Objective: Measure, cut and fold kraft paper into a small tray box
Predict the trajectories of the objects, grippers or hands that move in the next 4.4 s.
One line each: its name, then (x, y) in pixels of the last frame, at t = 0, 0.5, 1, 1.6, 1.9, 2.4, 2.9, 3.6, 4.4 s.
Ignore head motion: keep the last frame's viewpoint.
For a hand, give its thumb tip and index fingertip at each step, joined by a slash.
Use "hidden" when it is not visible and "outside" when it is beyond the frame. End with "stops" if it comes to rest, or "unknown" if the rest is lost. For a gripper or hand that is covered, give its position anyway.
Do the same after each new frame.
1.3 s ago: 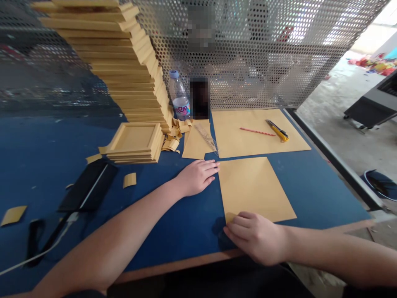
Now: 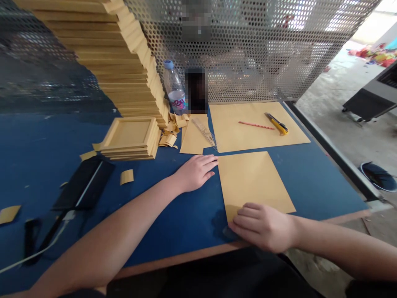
clear plastic protractor: (233, 231) (226, 198) (225, 194) (222, 190) (221, 190) (222, 190) (221, 188) (220, 185) (223, 189)
left hand: (215, 176)/(220, 166) (216, 172)/(224, 164) (214, 171)/(223, 165) (214, 170)/(223, 165) (214, 170)/(223, 164) (213, 171)/(217, 176) stops
right hand: (242, 237)/(229, 229) (234, 203)/(223, 198) (223, 205)/(220, 200) (221, 201)/(220, 200) (222, 198)/(220, 199) (225, 197)/(222, 200) (223, 194)/(221, 199) (223, 189)/(217, 189) (225, 191)/(226, 195)

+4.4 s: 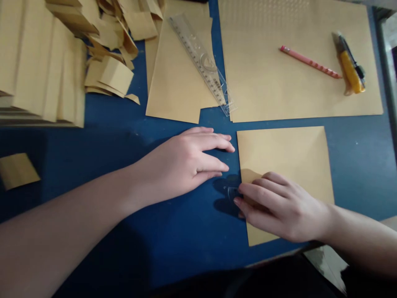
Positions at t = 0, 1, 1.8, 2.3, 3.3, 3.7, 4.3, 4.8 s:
clear plastic protractor: (239, 195) (236, 193) (243, 201) (286, 196) (360, 216) (309, 220) (296, 210) (290, 203)
left hand: (223, 165)/(230, 171) (223, 166)/(229, 172) (222, 183)/(225, 186) (229, 181)/(225, 186) unknown
right hand: (243, 203)/(243, 206) (236, 215)/(241, 206) (248, 228)/(246, 209) (280, 218)/(272, 197) (348, 222)/(352, 212) (300, 231)/(292, 213) (303, 210)/(294, 215) (300, 206)/(288, 206)

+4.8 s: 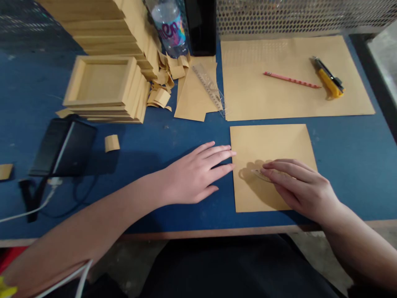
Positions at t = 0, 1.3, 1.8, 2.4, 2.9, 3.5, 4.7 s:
clear plastic protractor: (265, 175) (261, 176) (239, 175) (237, 143) (200, 159) (151, 162) (149, 162)
left hand: (216, 188)/(233, 169) (238, 228)/(242, 221) (242, 233)/(239, 210) (234, 225)/(238, 219) unknown
right hand: (276, 180)/(260, 174) (274, 183)/(261, 176) (252, 185)/(239, 178) (245, 148)/(234, 143) (214, 169)/(202, 161) (167, 174)/(160, 169) (162, 171)/(159, 168)

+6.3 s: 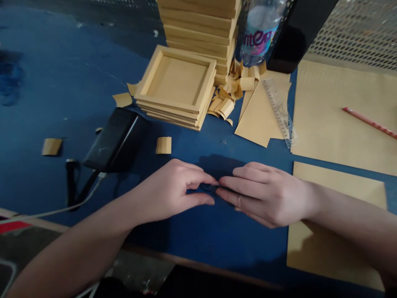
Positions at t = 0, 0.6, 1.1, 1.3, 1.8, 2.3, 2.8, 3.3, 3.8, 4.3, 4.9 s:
folded kraft paper sheet: (341, 222) (341, 222) (341, 222) (341, 222) (341, 222) (343, 236) (360, 269) (325, 224) (305, 215) (297, 208) (297, 208)
clear plastic protractor: (226, 194) (298, 191) (375, 158) (367, 152) (373, 157) (375, 160) stops
clear plastic ruler: (279, 112) (279, 112) (279, 112) (279, 112) (279, 112) (279, 112) (279, 112) (279, 112) (279, 112) (279, 112) (294, 132)
right hand: (234, 206)/(218, 192) (315, 212)/(301, 198) (381, 173)/(379, 155) (380, 165)/(372, 150) (344, 190)/(347, 172) (363, 193)/(357, 184) outside/(386, 204) outside/(384, 184) (293, 244)/(278, 212) (287, 225)/(270, 202) (290, 226)/(271, 199)

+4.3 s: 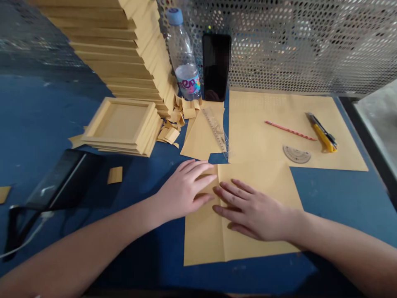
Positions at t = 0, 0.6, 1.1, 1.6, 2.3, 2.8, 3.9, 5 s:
clear plastic ruler: (216, 131) (227, 143) (212, 227) (213, 214) (215, 208) stops
left hand: (210, 189)/(215, 178) (225, 140)/(229, 144) (215, 248)/(219, 253) (210, 238)/(219, 242) (214, 213)/(217, 179) (217, 220)/(216, 180) (215, 223)/(217, 179) (216, 225)/(216, 179)
right hand: (230, 227)/(215, 208) (231, 227)/(216, 205) (234, 220)/(218, 205) (231, 221)/(217, 204) (228, 213)/(218, 195) (228, 213)/(218, 194) (228, 213)/(217, 194) (219, 231)/(217, 202)

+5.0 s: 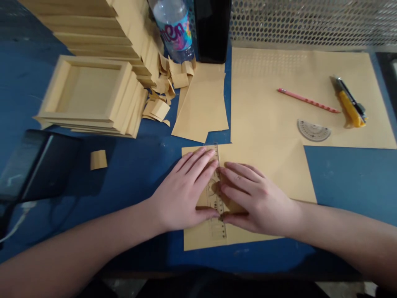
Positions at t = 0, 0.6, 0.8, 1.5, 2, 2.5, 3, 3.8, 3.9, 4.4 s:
yellow and black utility knife: (349, 103) (349, 103) (349, 103) (349, 103) (349, 103) (349, 103) (348, 92) (375, 92) (376, 84) (253, 172)
left hand: (218, 209)/(218, 162) (216, 208)/(218, 162) (216, 212)/(218, 163) (219, 220)/(218, 162) (221, 223)/(219, 160) (220, 219)/(219, 157) (219, 219)/(218, 158) (221, 218)/(219, 159) stops
right hand: (221, 218)/(219, 187) (220, 221)/(222, 190) (220, 220)/(222, 190) (220, 222)/(222, 190) (220, 223)/(223, 190) (241, 190)/(236, 167) (331, 114)/(341, 103) (367, 109)/(380, 97) (369, 111)/(387, 88) (264, 188)/(254, 164)

